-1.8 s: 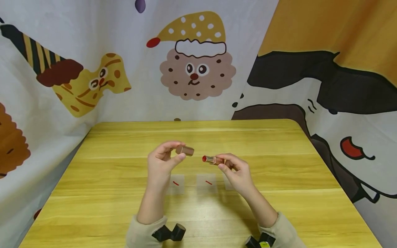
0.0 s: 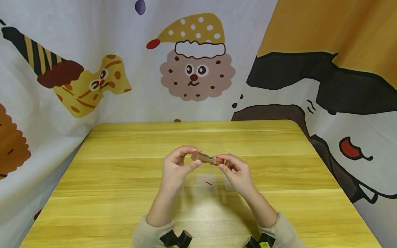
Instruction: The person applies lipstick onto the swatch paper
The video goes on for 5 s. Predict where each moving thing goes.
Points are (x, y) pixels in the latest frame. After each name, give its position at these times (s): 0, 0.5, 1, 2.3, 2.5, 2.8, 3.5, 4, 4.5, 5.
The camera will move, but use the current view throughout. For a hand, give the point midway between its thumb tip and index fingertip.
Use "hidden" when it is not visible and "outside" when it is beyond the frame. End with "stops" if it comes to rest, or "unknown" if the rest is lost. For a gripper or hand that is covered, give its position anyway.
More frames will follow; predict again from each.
rose-gold lipstick cap: (200, 157) (203, 157) (205, 158) (208, 159) (208, 159) (209, 159) (209, 154) (209, 152) (208, 150) (206, 153)
red lipstick in rose-gold tube: (218, 161) (219, 161) (219, 161) (221, 162) (221, 162) (221, 162) (215, 160) (213, 158) (209, 156) (206, 159)
left hand: (200, 157) (203, 157) (204, 158) (207, 160) (208, 160) (207, 158) (208, 152) (210, 150) (210, 148) (208, 152)
right hand: (219, 162) (219, 162) (219, 162) (218, 163) (218, 163) (218, 162) (214, 162) (212, 159) (209, 158) (208, 161)

